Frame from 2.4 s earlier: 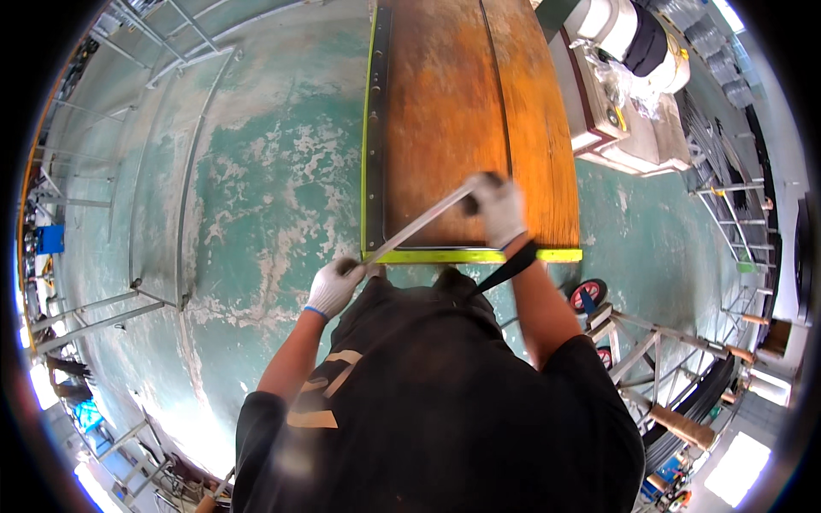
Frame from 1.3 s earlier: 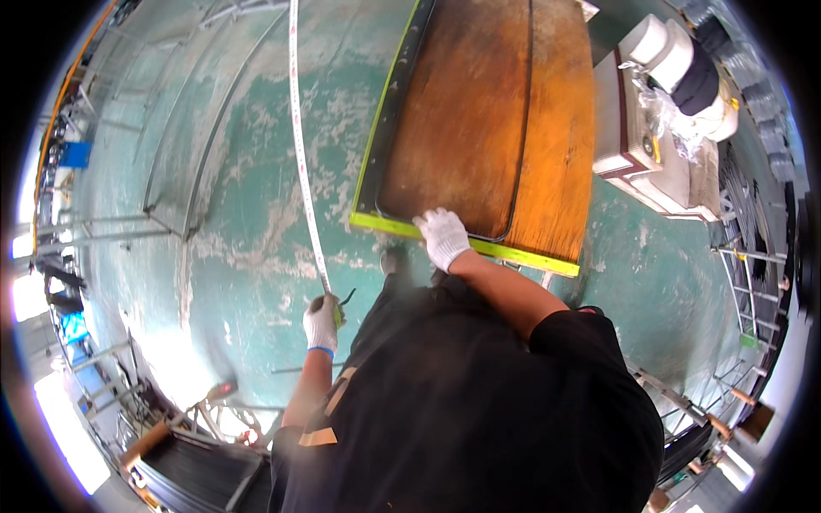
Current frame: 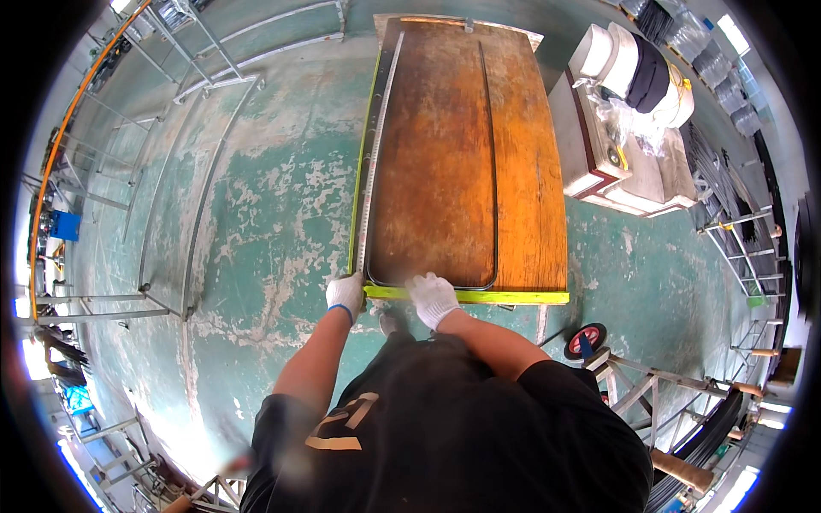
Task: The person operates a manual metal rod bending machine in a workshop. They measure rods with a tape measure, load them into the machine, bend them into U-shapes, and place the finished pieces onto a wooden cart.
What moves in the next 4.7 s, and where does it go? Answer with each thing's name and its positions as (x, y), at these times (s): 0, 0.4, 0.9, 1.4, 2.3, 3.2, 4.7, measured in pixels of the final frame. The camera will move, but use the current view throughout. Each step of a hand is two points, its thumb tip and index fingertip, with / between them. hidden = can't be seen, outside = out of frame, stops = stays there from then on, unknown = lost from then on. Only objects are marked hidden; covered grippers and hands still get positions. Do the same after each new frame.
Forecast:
tape measure: (355, 290) (360, 294) (361, 299) (359, 298) (369, 334) (375, 349) (454, 351)
left hand: (360, 273)/(364, 279) (365, 278)/(368, 286) (365, 282)/(368, 288) (363, 282)/(366, 289) (373, 318)/(376, 328) (378, 327)/(382, 335) (455, 328)/(453, 336)

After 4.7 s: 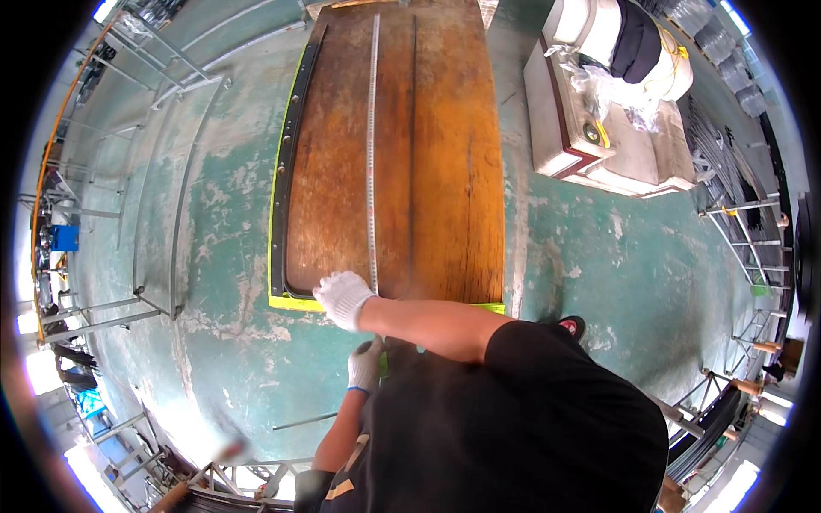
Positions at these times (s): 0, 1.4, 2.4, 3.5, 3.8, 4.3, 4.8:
tape measure: (380, 359) (392, 366) (406, 373) (375, 364) (365, 328) (360, 322) (302, 312)
black U-shaped metal rod: (346, 296) (341, 299) (346, 295) (368, 304) (456, 414) (456, 414) (335, 315)
left hand: (378, 337)/(382, 342) (396, 348)/(390, 352) (408, 357)/(407, 346) (377, 354)/(375, 342) (369, 314)/(374, 314) (376, 302)/(379, 294) (304, 291)/(311, 301)
right hand: (329, 307)/(328, 298) (336, 314)/(339, 310) (337, 318)/(339, 310) (327, 316)/(328, 313) (380, 276)/(394, 266) (408, 255)/(409, 258) (363, 296)/(368, 289)

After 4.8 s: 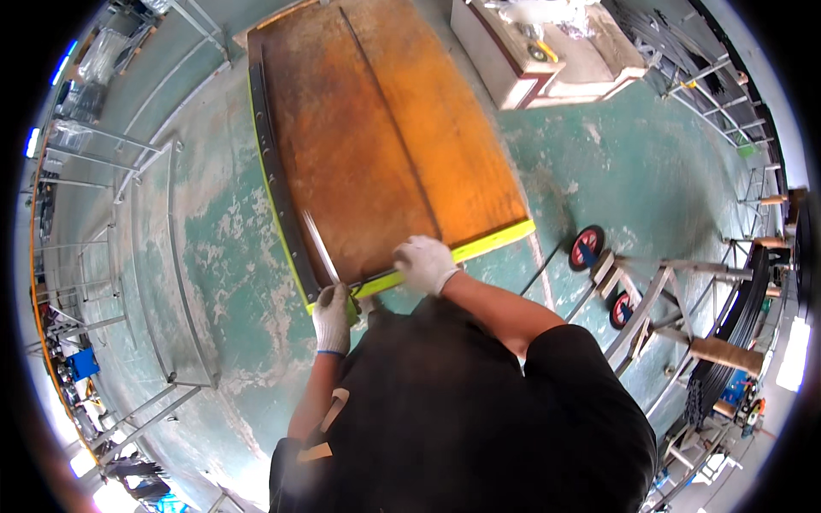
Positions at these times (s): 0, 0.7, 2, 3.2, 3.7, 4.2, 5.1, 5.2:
tape measure: (345, 305) (309, 334) (311, 321) (316, 327) (315, 334) (311, 334) (307, 309) (301, 309)
black U-shaped metal rod: (391, 269) (357, 284) (419, 252) (368, 263) (375, 277) (378, 276) stops
left hand: (340, 284)/(349, 292) (309, 321)/(312, 326) (318, 312)/(320, 319) (321, 318)/(326, 324) (320, 324)/(327, 331) (316, 323)/(323, 330) (312, 310)/(307, 296) (308, 315)/(303, 300)
right hand: (398, 264)/(400, 256) (387, 280)/(384, 273) (435, 230)/(437, 224) (357, 286)/(356, 266) (357, 297)/(349, 284) (359, 297)/(350, 285) (299, 310)/(313, 312) (293, 317)/(308, 316)

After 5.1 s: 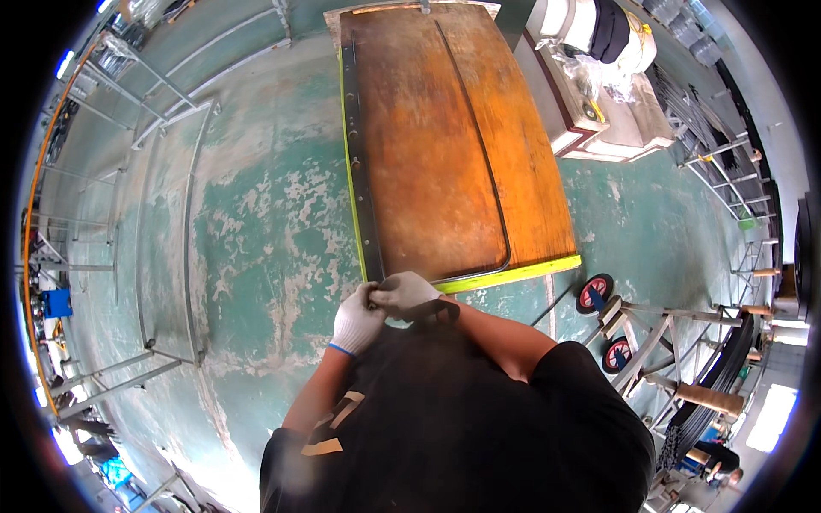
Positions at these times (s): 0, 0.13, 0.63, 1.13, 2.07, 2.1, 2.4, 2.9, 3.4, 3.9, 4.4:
tape measure: (376, 299) (364, 298) (207, 289) (206, 182) (261, 64) (262, 62) (263, 66) (254, 78) (256, 76) (255, 80) (273, 80)
black U-shaped metal rod: (449, 278) (449, 278) (449, 278) (468, 279) (450, 261) (450, 263) (449, 253) (456, 247) (472, 240) (456, 242) (445, 234)
left hand: (381, 300)/(374, 286) (372, 306)/(365, 289) (228, 294)/(228, 298) (215, 177)/(213, 184) (269, 62)/(263, 69) (270, 61)/(264, 67) (270, 65)/(263, 72) (261, 76)/(255, 83) (265, 73)/(258, 81) (261, 79)/(256, 85) (284, 75)/(279, 83)
right hand: (372, 297)/(380, 303) (356, 305)/(368, 307) (433, 143)/(439, 146) (449, 84)/(466, 88) (430, 81)/(470, 78) (430, 82)/(470, 80) (430, 84)/(471, 80) (432, 85)/(473, 81) (434, 86)/(474, 82) (432, 82)/(472, 81) (419, 73)/(449, 72)

